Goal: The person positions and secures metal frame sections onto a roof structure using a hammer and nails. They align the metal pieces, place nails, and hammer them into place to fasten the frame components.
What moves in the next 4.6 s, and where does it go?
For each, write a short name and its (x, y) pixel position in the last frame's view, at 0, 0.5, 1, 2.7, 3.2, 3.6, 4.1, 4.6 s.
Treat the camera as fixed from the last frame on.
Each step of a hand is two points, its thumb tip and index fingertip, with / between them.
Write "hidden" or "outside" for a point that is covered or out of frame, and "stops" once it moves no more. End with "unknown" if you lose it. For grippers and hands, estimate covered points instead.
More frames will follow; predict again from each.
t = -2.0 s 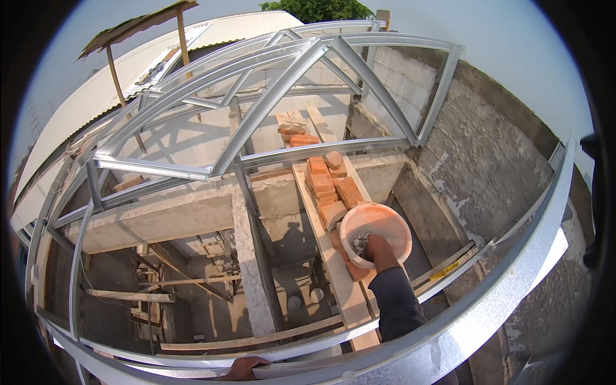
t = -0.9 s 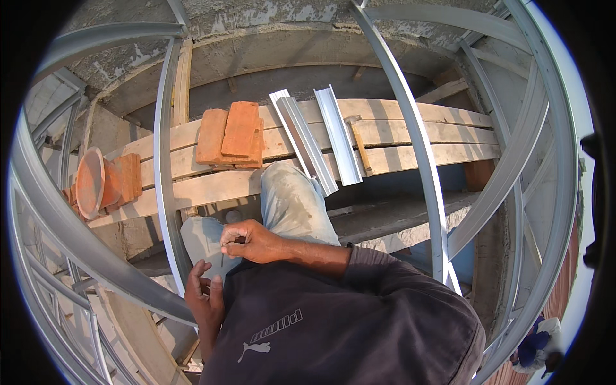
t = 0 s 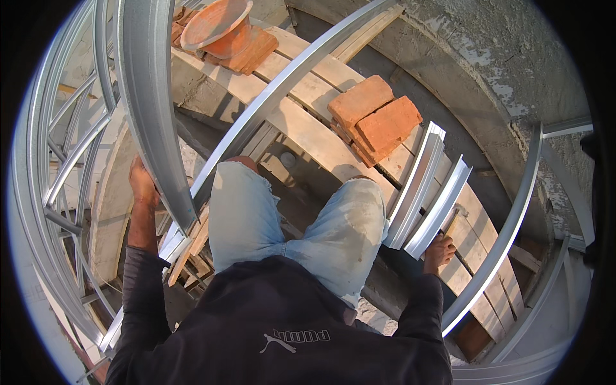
claw hammer with wooden handle: (450, 223) (450, 223) (450, 225) (272, 217) (273, 233) (248, 208) (248, 212) (259, 225)
small steel nail: hidden hidden hidden (136, 167) (136, 169) (134, 186) (132, 207) (132, 227)
left hand: (142, 156)/(153, 148) (133, 179)/(137, 172) (162, 207)/(164, 157) (142, 172)/(148, 165) (144, 173)/(149, 169) (141, 173)/(147, 168) (142, 173)/(149, 166) (144, 225)/(145, 215)
right hand: (440, 234)/(447, 240) (442, 238)/(447, 245) (448, 238)/(452, 247) (294, 204)/(296, 189) (285, 214)/(284, 201) (270, 201)/(271, 187) (272, 205)/(272, 190) (277, 211)/(276, 196)

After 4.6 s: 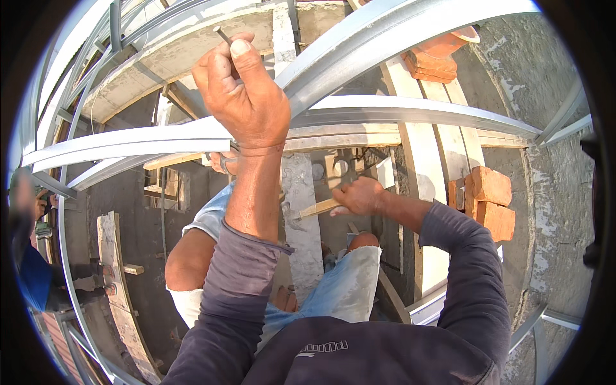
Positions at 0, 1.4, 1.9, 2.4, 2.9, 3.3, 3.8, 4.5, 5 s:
claw hammer with wooden handle: (319, 207) (350, 182) (322, 174) (319, 172) (327, 171) (334, 175) (324, 169) (346, 189) (312, 201)
small steel nail: (224, 37) (291, 154) (295, 154) (293, 151) (290, 149) (292, 150) (257, 173) hidden hidden
left hand: (248, 52)/(257, 49) (297, 152)/(293, 152) (300, 154)/(296, 152) (301, 152)/(295, 151) (302, 151)/(292, 153) (299, 154)/(291, 151) (264, 166)/(258, 162) (329, 367)/(333, 340) outside
right hand: (337, 209)/(347, 195) (351, 200)/(361, 196) (318, 193)/(326, 189) (321, 193)/(329, 192) (324, 190)/(333, 191) (329, 189)/(337, 192) (323, 184)/(332, 185) (329, 193)/(336, 188) (335, 200)/(338, 193)

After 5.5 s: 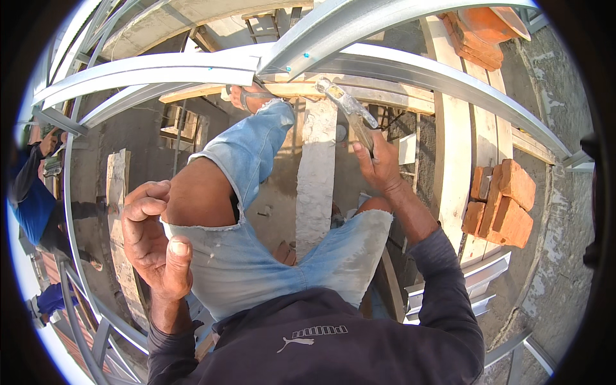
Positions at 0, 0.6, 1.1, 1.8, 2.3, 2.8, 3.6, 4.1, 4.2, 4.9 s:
claw hammer with wooden handle: (356, 119) (378, 162) (427, 205) (464, 211) stops
short silver metal channel: (483, 278) (483, 278) (483, 278) (457, 288) (483, 303) (473, 251) (342, 77) (338, 78) (336, 79) (341, 93)
left hand: (190, 254)/(164, 198) (204, 223)/(164, 194) (188, 206)/(154, 180) (195, 210)/(158, 182) (327, 215)/(313, 181) (426, 258)/(434, 202) (352, 102)/(335, 85) (350, 98)/(336, 85) (348, 98)/(334, 85) (350, 108)/(336, 94)
right hand: (357, 151)/(368, 143) (349, 142)/(359, 143) (402, 221)/(415, 216) (460, 276)/(470, 287) (486, 304)/(492, 305) (448, 309)/(442, 248) (447, 215)/(464, 210) (430, 236)/(454, 226) (430, 234)/(453, 224) (432, 229)/(453, 225)

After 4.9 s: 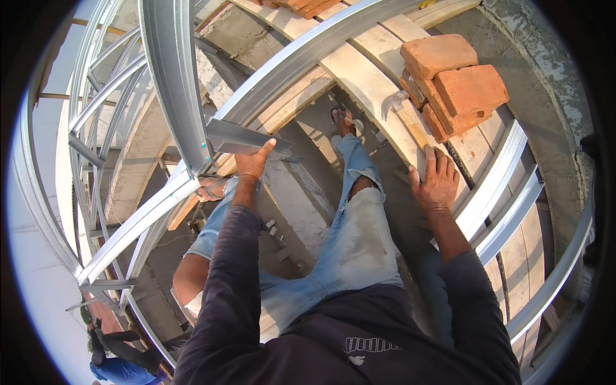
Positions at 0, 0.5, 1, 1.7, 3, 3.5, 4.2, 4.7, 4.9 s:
orange plastic bucket of nails: outside outside outside outside outside outside (571, 213) (526, 250) (512, 257)
claw hammer with wooden handle: (412, 127) (412, 127) (431, 152) (514, 265) (504, 276) stops
short silver metal channel: (248, 142) (248, 143) (251, 139) (248, 136) (512, 193) (508, 194) (503, 241) (537, 292) (552, 310)
left hand: (273, 141)/(259, 139) (269, 142)/(257, 140) (268, 139)/(258, 138) (281, 141)/(267, 139) outside outside (539, 178)/(533, 156) (502, 231)/(504, 212) (498, 234)/(499, 216)
right hand: (414, 168)/(429, 147) (423, 164)/(433, 148) (433, 191)/(439, 182) (506, 272)/(516, 267) (486, 226)/(514, 230) (485, 224)/(512, 231) (512, 229)/(511, 226) (521, 295)/(527, 291) (533, 319)/(542, 313)

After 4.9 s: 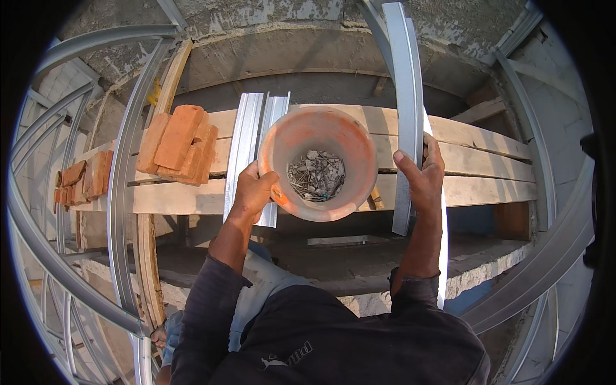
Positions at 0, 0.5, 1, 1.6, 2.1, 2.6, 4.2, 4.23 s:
short silver metal channel: (408, 120) (201, 153) (139, 280) (148, 307) (155, 308) (174, 310) (177, 320) (177, 319)
left hand: (278, 174)/(275, 163) (153, 129)/(191, 94) (132, 282)/(127, 265) (145, 302)/(141, 293) (140, 314)/(141, 304) (169, 318)/(163, 313) (191, 288)/(185, 284) (191, 289)/(186, 286)
right hand: (395, 155)/(412, 134) (275, 164)/(268, 138) (309, 173)/(307, 175) (320, 165)/(315, 165) (316, 173)/(312, 173) (311, 170)/(310, 165) (186, 289)/(186, 282) (186, 290)/(184, 281)

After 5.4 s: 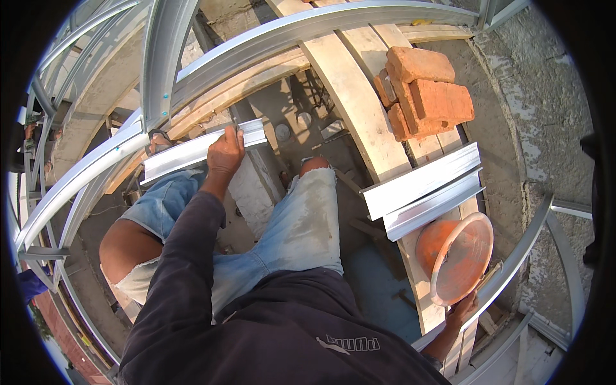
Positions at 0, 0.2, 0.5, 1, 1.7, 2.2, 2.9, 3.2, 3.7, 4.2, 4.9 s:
claw hammer with wooden handle: (487, 279) (506, 281) (521, 260) (383, 122) (380, 127) (405, 88) (393, 111) (386, 114) (378, 122) (387, 120) (322, 158)
short silver metal channel: (204, 151) (240, 124) (301, 82) (304, 81) (303, 80) (303, 80) (304, 80) (304, 79) (310, 78) (297, 93) (213, 111)
small steel nail: (237, 130) (278, 95) (362, 82) (360, 83) (371, 88) (369, 91) (369, 91) (367, 90) hidden hidden hidden
left hand: (242, 131)/(234, 130) (284, 104)/(276, 100) (360, 88)/(354, 81) (359, 89)/(352, 84) (368, 93)/(363, 88) (367, 95)/(361, 94) (366, 96)/(360, 95) (366, 95)/(359, 92) (337, 78)/(334, 76) (307, 112)/(309, 104) (249, 130)/(246, 130)
right hand: (476, 292)/(468, 291) (496, 290)/(487, 297) (501, 278)/(497, 270) (381, 153)/(391, 155) (371, 150)/(375, 158) (396, 127)/(405, 130) (393, 138)/(405, 143) (380, 146)/(390, 151) (375, 153)/(385, 155) (384, 145)/(391, 149) (327, 194)/(332, 193)

